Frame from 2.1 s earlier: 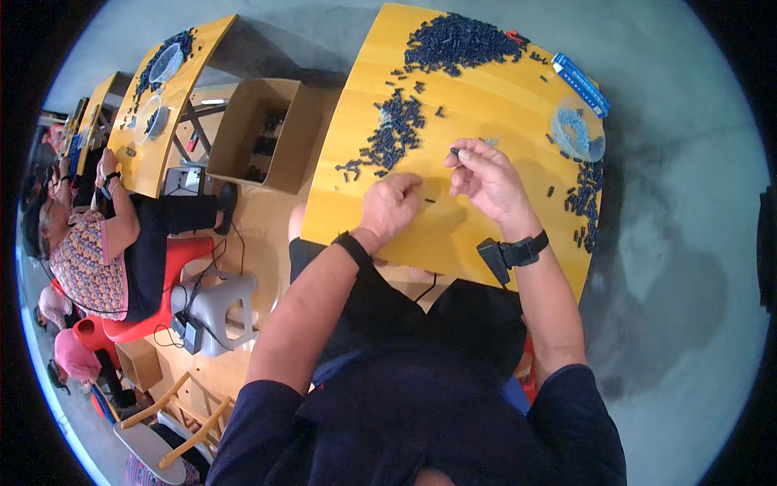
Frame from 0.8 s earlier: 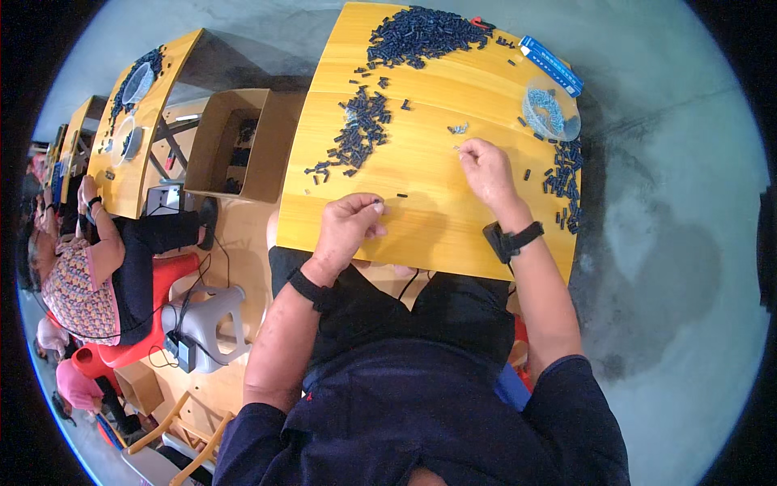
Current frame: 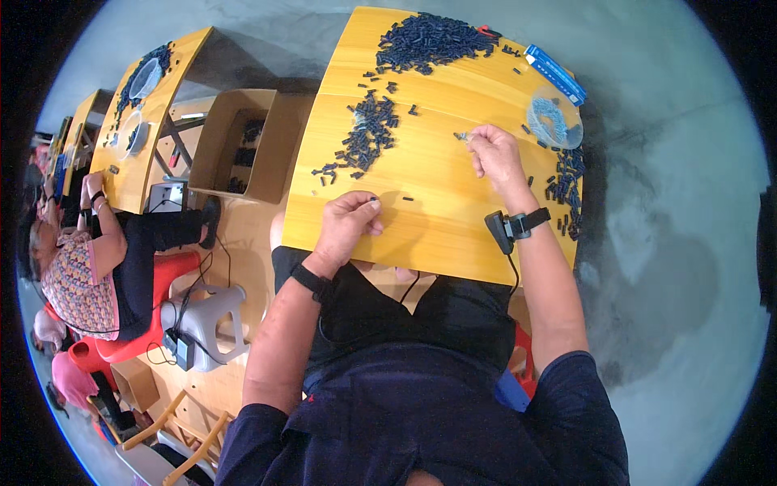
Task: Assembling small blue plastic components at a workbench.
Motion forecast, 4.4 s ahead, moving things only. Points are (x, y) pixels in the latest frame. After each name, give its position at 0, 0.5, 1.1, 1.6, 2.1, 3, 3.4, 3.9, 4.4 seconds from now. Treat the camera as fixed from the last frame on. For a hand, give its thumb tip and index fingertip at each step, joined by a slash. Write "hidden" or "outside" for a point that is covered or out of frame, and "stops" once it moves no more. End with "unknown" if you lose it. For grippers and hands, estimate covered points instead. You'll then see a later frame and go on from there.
dark blue plastic sleeve: hidden hidden hidden hidden hidden (429, 218) (430, 227) (428, 241) (418, 238)
tiny light blue and metal insert: hidden hidden (476, 148) (485, 153) (477, 167) (451, 212) (439, 228) (434, 242) hidden
left hand: (377, 203)/(380, 206) (376, 200)/(380, 202) (378, 201)/(382, 201) (375, 203)/(378, 202) (372, 200)/(376, 199) (426, 228)/(430, 218) (428, 238)/(432, 227) (429, 249)/(429, 244) (429, 247)/(429, 245)
right hand: (470, 139)/(469, 143) (475, 144)/(471, 148) (489, 142)/(485, 143) (494, 151)/(490, 149) (492, 149)/(488, 148) (462, 208)/(453, 210) (452, 222)/(444, 224) (442, 236)/(438, 244) (437, 231)/(434, 235)

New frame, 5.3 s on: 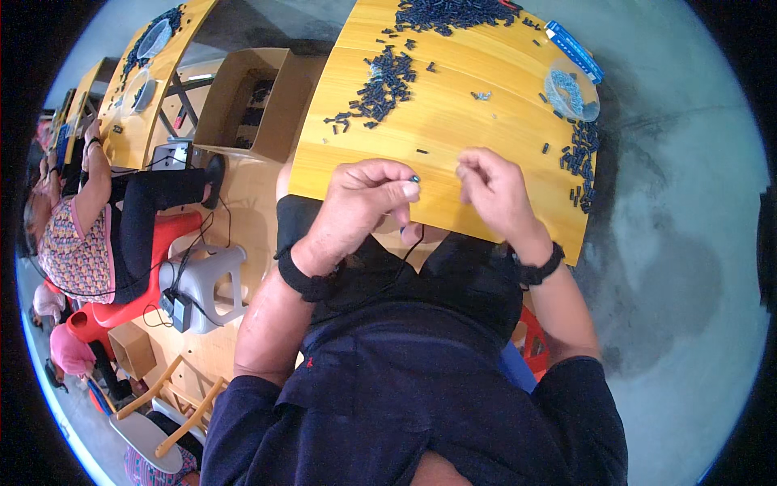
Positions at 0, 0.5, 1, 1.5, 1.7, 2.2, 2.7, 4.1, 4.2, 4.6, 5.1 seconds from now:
dark blue plastic sleeve: (414, 179) (404, 178) (424, 193) (438, 205) (443, 207) (452, 205) (440, 192) (422, 174) (421, 175) (429, 182) (442, 186)
slim dark blue plastic tube: (421, 151) hidden hidden hidden hidden hidden hidden (427, 168) (427, 169) (432, 176) hidden
left hand: (415, 185)/(419, 182) (398, 183)/(400, 182) (424, 199)/(424, 199) (436, 213)/(439, 208) (441, 214)/(444, 210) (448, 214)/(451, 210) (438, 201)/(443, 193) (420, 183)/(424, 178) (420, 184)/(425, 179) (426, 189)/(430, 189) (439, 192)/(445, 193)
right hand: (462, 180)/(457, 169) (422, 150)/(427, 150) (438, 134)/(442, 136) (381, 120)/(385, 122) (377, 125)/(383, 124) (374, 129)/(379, 127) (393, 112)/(395, 118) (445, 150)/(436, 167) (443, 151)/(437, 170) (442, 162)/(439, 176) (452, 170)/(448, 178)

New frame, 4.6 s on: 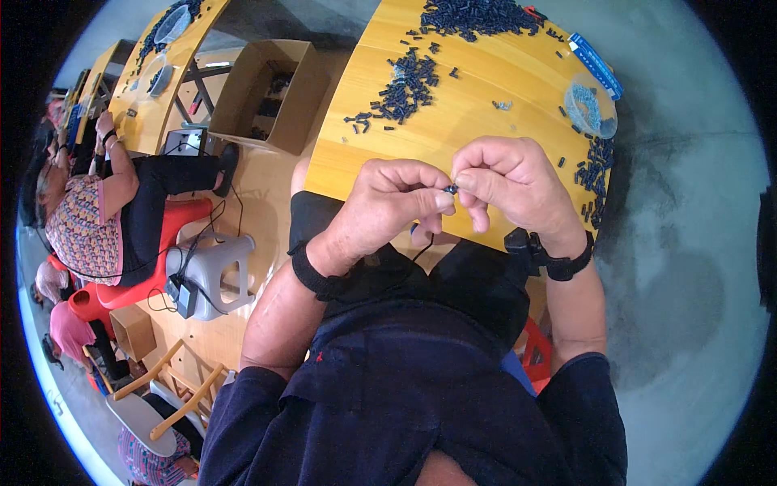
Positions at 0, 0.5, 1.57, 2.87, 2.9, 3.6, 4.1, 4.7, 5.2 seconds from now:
dark blue plastic sleeve: (449, 190) (462, 195) (462, 198) (465, 199) (464, 199) (454, 185) hidden hidden (432, 137)
left hand: (446, 196)/(449, 196) (458, 201)/(464, 202) (459, 206)/(465, 203) (465, 206)/(468, 202) (465, 206)/(468, 202) (454, 198)/(460, 189) (418, 149)/(418, 146) (422, 146)/(416, 143) (424, 136)/(431, 140)
right hand: (465, 173)/(459, 185) (474, 181)/(469, 189) (473, 183)/(469, 193) (481, 185)/(472, 194) (481, 186)/(472, 195) (473, 162)/(464, 175) (472, 168)/(473, 176) stops

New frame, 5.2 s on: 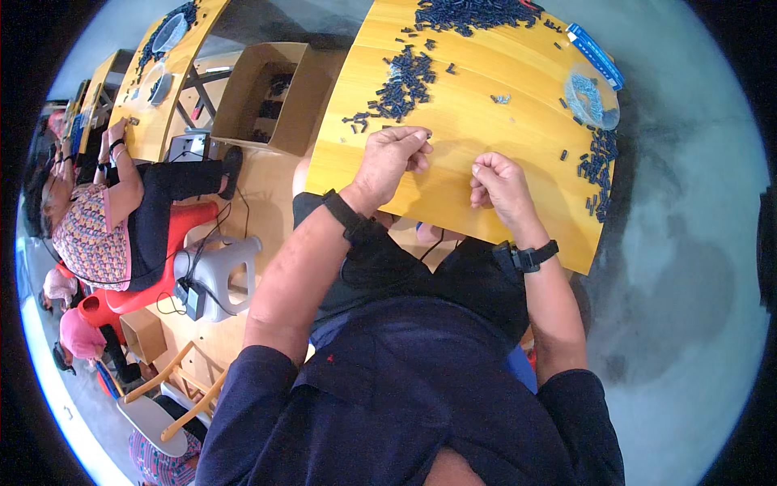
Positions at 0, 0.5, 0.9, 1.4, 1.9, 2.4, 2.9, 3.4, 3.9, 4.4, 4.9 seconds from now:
dark blue plastic sleeve: (429, 135) (422, 152) (424, 156) (425, 157) (423, 152) (415, 152) (428, 159) (430, 161) (433, 163) (436, 165) (440, 167)
tiny light blue and metal insert: hidden hidden hidden hidden hidden (433, 143) hidden hidden hidden (447, 158) (448, 168)
left hand: (420, 134)/(428, 137) (415, 143)/(428, 141) (419, 146)/(430, 141) (423, 146)/(431, 140) (419, 144)/(425, 139) (406, 147)/(412, 142) (423, 151)/(429, 157) (425, 158)/(432, 162) (429, 160)/(434, 165) (425, 159)/(438, 159) (429, 166)/(442, 163)
right hand: (475, 167)/(474, 171) (450, 155)/(445, 154) (438, 157)/(429, 159) (435, 154)/(425, 161) (435, 156)/(433, 161) (440, 151)/(438, 152) (438, 150)/(443, 151) (438, 156)/(432, 165) (437, 160)/(434, 166) (457, 157)/(453, 161) (457, 170)/(455, 171)

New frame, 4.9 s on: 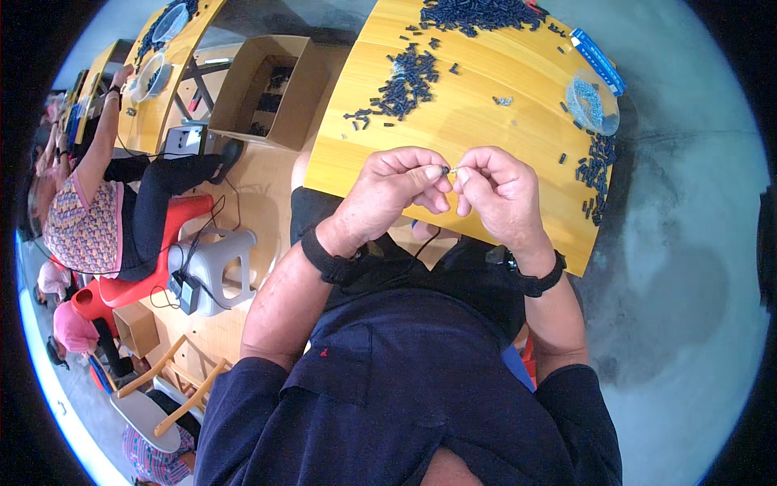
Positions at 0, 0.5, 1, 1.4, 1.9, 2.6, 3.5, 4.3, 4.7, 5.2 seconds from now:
dark blue plastic sleeve: (444, 170) (446, 180) (442, 187) (441, 188) (445, 184) (450, 179) (467, 186) (466, 201) (460, 200) (459, 205)
slim dark blue plastic tube: hidden hidden hidden hidden hidden (493, 158) (483, 178) (488, 185) (491, 189) (474, 205)
left hand: (434, 168)/(446, 166) (436, 180)/(447, 178) (437, 191)/(445, 190) (438, 192)/(445, 192) (449, 191)/(454, 194) (446, 185)/(453, 181) (460, 190)/(472, 185) (457, 212)/(468, 203) (455, 209)/(466, 202) (451, 216)/(463, 208)
right hand: (461, 173)/(459, 174) (461, 179)/(459, 185) (456, 186)/(457, 190) (455, 191)/(457, 196) (464, 200)/(458, 185) (508, 147)/(492, 142) (501, 170)/(484, 152) (483, 188)/(473, 188) (511, 182)/(495, 187) (498, 195)/(481, 203)

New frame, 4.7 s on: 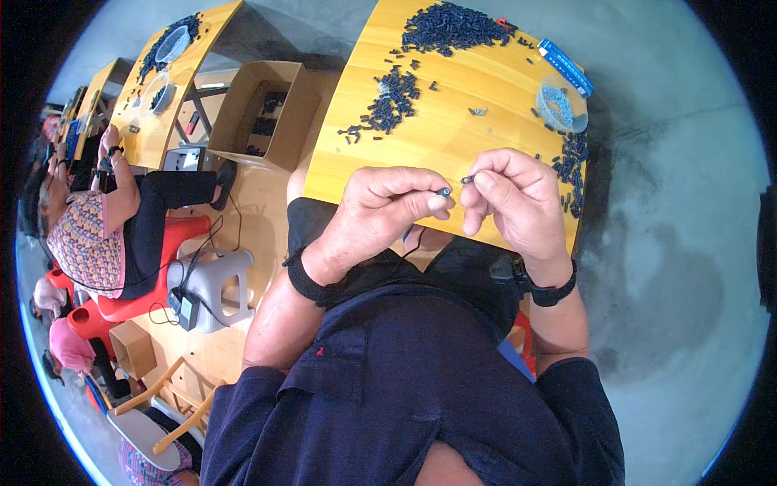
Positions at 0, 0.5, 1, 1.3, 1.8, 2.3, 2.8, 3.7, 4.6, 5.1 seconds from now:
dark blue plastic sleeve: (443, 192) (442, 196) (440, 201) (441, 207) (441, 207) (448, 209) (454, 188) (454, 191) (462, 197) (460, 196)
slim dark blue plastic tube: (467, 180) (454, 192) (450, 197) (449, 203) (444, 203) (452, 206) (459, 184) hidden hidden hidden
left hand: (439, 200)/(448, 194) (436, 205)/(446, 199) (434, 208)/(443, 204) (431, 212)/(440, 210) (433, 211)/(442, 212) (445, 214)/(452, 213) (450, 194)/(458, 196) (451, 204)/(458, 196) (464, 213)/(466, 208) (468, 216)/(469, 206)
right hand: (484, 172)/(471, 178) (473, 182)/(460, 191) (467, 187)/(455, 198) (463, 193)/(453, 203) (454, 194)/(447, 202) (461, 193)/(455, 204) (468, 170)/(458, 188) (471, 174)/(459, 188) (479, 183)/(468, 193) (476, 180)/(468, 182)

